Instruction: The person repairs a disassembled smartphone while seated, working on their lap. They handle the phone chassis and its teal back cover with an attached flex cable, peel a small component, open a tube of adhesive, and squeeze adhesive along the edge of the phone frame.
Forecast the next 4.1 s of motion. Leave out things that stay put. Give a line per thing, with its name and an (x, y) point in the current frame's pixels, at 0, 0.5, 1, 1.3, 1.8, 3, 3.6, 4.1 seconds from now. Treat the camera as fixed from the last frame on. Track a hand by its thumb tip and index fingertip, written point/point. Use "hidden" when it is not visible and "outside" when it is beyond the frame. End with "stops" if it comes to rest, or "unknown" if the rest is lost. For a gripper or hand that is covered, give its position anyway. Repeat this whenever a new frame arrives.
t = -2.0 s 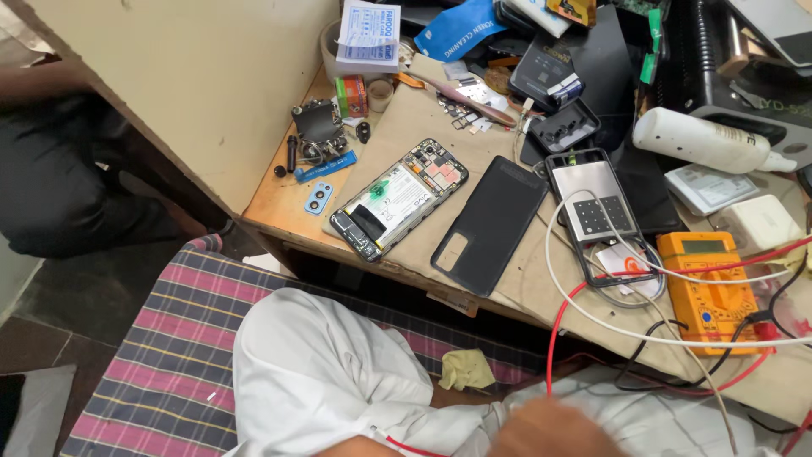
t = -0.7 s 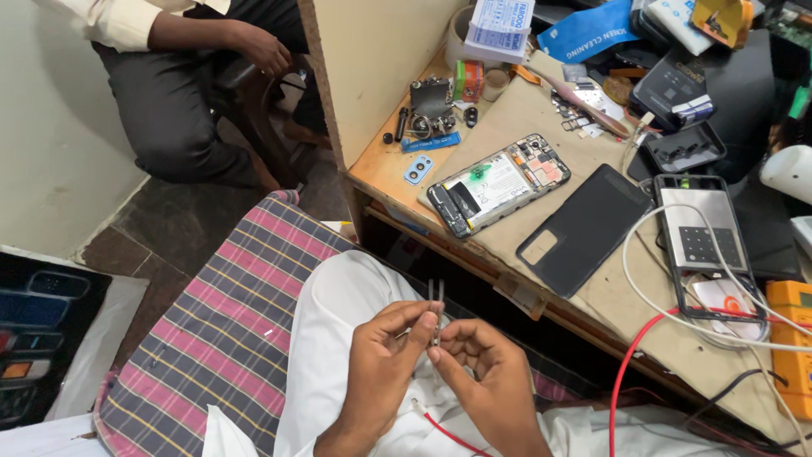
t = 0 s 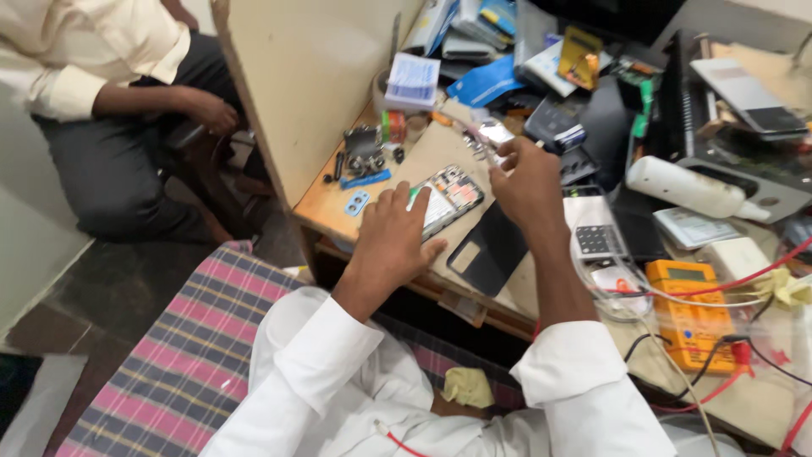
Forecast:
metal tweezers: (488, 149) (484, 170) stops
smartphone chassis: (438, 203) (433, 239) (413, 310) (415, 332) (423, 343) (379, 326) (389, 327) (395, 325)
white phone battery: (433, 207) (431, 244) (414, 323) (418, 351) (423, 361) (493, 280) (455, 203) (455, 203)
left hand: (442, 242)/(425, 185) (425, 249)/(404, 220) (359, 270)/(438, 257) (374, 294)/(452, 295) (390, 313)/(456, 324) (332, 291)/(396, 265) (339, 299)/(417, 278) (346, 308)/(423, 283)
right hand: (493, 160)/(508, 143) (443, 281)/(415, 283) (428, 390)/(414, 402) (469, 331)/(467, 317) (465, 327)/(462, 314) (539, 251)/(529, 255) (397, 408)/(411, 367) (396, 374)/(406, 373)

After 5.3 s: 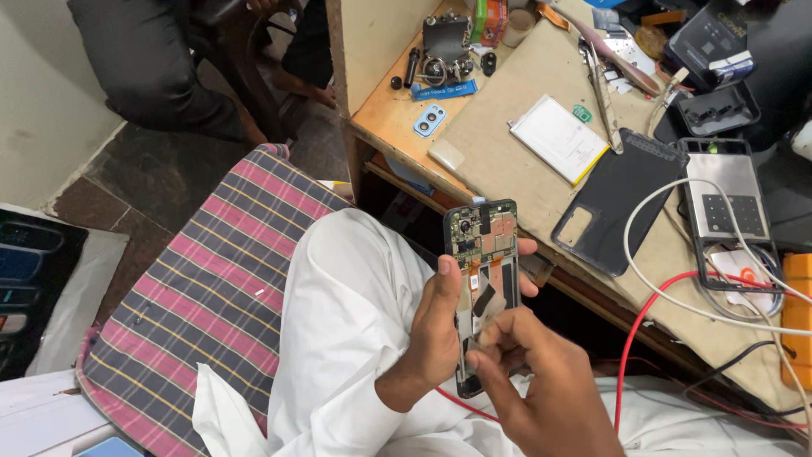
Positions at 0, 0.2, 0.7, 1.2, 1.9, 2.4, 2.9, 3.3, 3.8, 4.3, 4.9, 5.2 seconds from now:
smartphone chassis: (485, 294) (487, 298) (491, 304) (505, 318) (502, 322) (503, 320) (405, 259) (405, 238) (473, 299) (478, 292) (498, 290) (494, 291)
left hand: (437, 251)/(520, 244) (441, 252)/(519, 247) (478, 264)/(524, 243) (522, 312)/(533, 272) (528, 329)/(542, 304) (527, 324)/(536, 300) (426, 291)/(418, 268) (426, 287)/(419, 258) (485, 297)/(504, 250) (497, 299)/(512, 248) (461, 244)/(534, 230) (466, 246)/(520, 250)
right hand: (467, 356)/(482, 345) (479, 362)/(487, 353) (527, 337)/(526, 303) (522, 312)/(520, 282) (520, 310)/(535, 297) (524, 306)/(540, 293) (517, 321)/(522, 289) (534, 330)/(538, 331) (496, 346)/(521, 292) (492, 332)/(509, 286) (505, 307)/(513, 285) (498, 301)/(522, 241)

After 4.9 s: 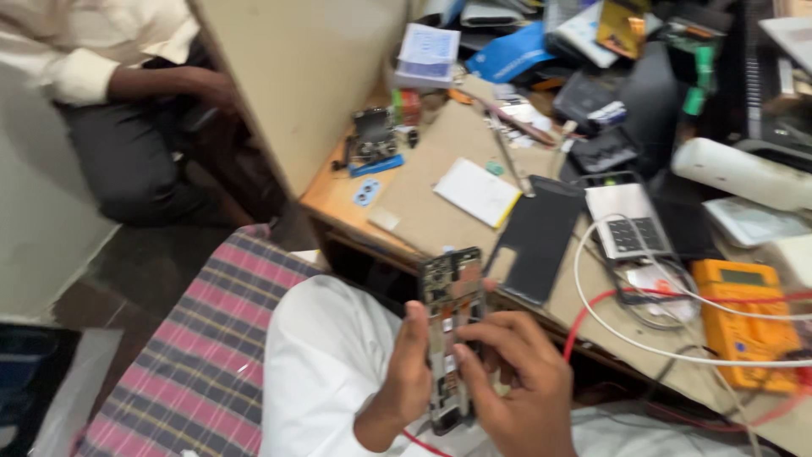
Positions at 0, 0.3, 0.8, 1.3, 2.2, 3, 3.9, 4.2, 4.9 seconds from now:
smartphone chassis: (453, 336) (452, 338) (446, 326) (422, 302) (415, 300) (418, 296) (419, 194) (451, 187) (451, 187)
teal phone panel with flex cable: hidden hidden hidden hidden hidden (388, 313) (336, 345) (297, 355) (268, 354)
left hand: (410, 298)/(478, 277) (417, 300)/(472, 297) (407, 289)/(470, 271) (369, 274)/(428, 240) (360, 278)/(396, 236) (370, 282)/(394, 253) (310, 311)/(341, 292) (258, 319)/(303, 299) (214, 361)/(279, 294)
right hand: (463, 351)/(465, 330) (454, 346)/(461, 289) (458, 369)/(462, 361) (452, 418)/(481, 348) (435, 395)/(443, 364) (456, 374)/(505, 302) (484, 239)/(472, 224) (500, 163)/(512, 157) (375, 414)/(366, 402)

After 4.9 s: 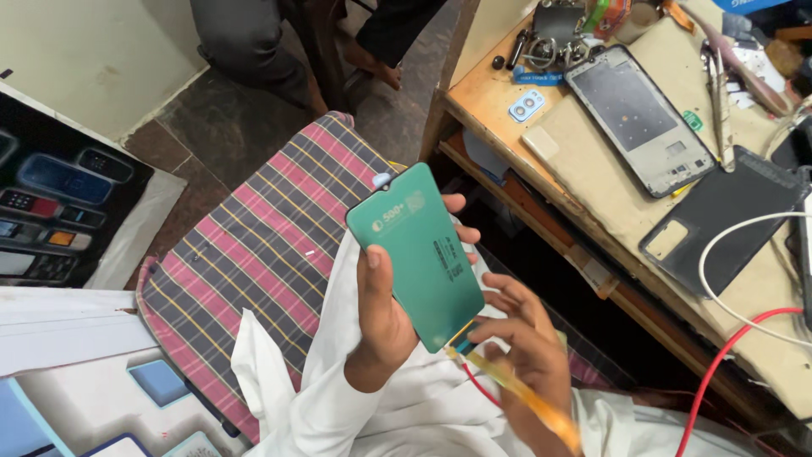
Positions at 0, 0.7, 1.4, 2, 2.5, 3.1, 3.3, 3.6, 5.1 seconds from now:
teal phone panel with flex cable: (415, 258) (476, 306) (479, 416) (492, 415) (483, 429) (478, 425) (479, 425) (480, 427) outside
small blue film strip: (464, 344) (545, 333) (530, 369) (518, 340) hidden hidden hidden hidden hidden
left hand: (367, 248)/(432, 196) (403, 294)/(462, 237) (508, 356)/(523, 341) (514, 344)/(518, 344) (502, 358)/(514, 356) (501, 364)/(510, 363) (500, 365)/(509, 362) (499, 370)/(507, 366) (529, 442)/(541, 416)
right hand: (478, 350)/(472, 336) (527, 307)/(527, 283) (506, 362)/(491, 352) (535, 384)/(549, 359) (510, 377)/(524, 364) (507, 371)/(521, 359) (506, 371)/(519, 360) (504, 374)/(521, 362) (592, 384)/(564, 380)

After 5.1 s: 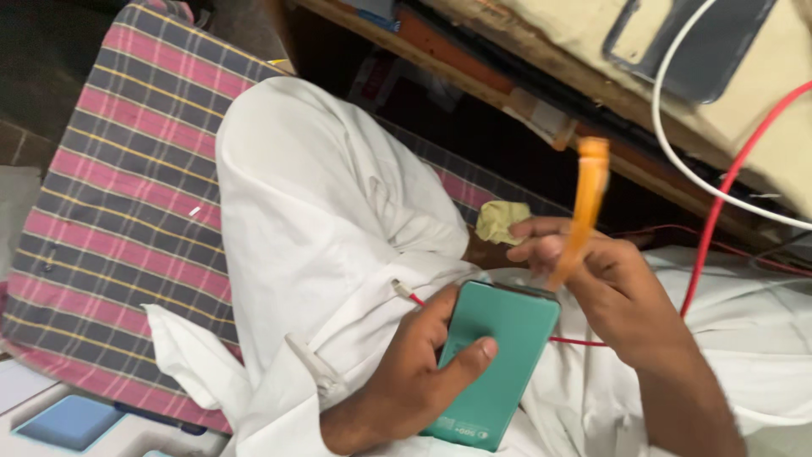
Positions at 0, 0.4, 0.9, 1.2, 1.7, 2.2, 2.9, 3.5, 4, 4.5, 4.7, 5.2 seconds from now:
teal phone panel with flex cable: (492, 363) (529, 389) (528, 367) (531, 375) (517, 377) (530, 373) (534, 380) (538, 380) (533, 381) (529, 380) stops
left hand: (494, 346)/(505, 306) (527, 383)/(537, 358) (557, 391)/(536, 281) (557, 388)/(543, 275) (544, 411)/(534, 380) (563, 403)/(553, 396) (560, 404)/(544, 412) (558, 402)/(543, 411) (556, 400)/(543, 414) (547, 399)/(537, 409) (543, 397)/(531, 407) (543, 400)/(529, 414)
right hand: (556, 249)/(524, 254) (584, 328)/(567, 350) (582, 331)/(565, 345) (580, 345)/(559, 354) (576, 339)/(559, 344) (578, 329)/(558, 348) (582, 342)/(561, 359) (598, 324)/(567, 355) (564, 361)/(560, 361) (552, 354)/(562, 358) (545, 350)/(553, 355) (551, 366)/(545, 358)

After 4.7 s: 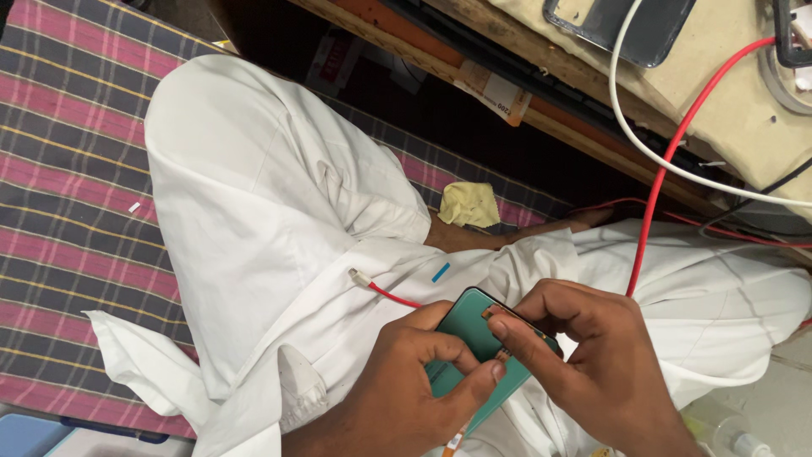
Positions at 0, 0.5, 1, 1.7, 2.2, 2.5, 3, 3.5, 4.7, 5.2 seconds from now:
teal phone panel with flex cable: (478, 359) (477, 361) (477, 362) (470, 354) (467, 355) (466, 370) (469, 385) (469, 389) (471, 367) (461, 342)
left hand: (494, 377)/(483, 389) (494, 381)/(482, 396) (495, 384)/(465, 403) (489, 366)/(455, 386) (487, 370)/(449, 390) (485, 394)/(462, 402) (484, 410)/(455, 419) (483, 413)/(454, 419) (475, 351)/(453, 286) (462, 275)/(471, 278)
right hand: (497, 330)/(506, 334) (502, 345)/(497, 338) (491, 332)/(498, 339) (517, 319)/(501, 304) (540, 328)/(506, 305) (543, 343)/(516, 325) (554, 380)/(524, 350) (551, 375)/(522, 356) (519, 354)/(509, 319) (507, 327)/(489, 303)

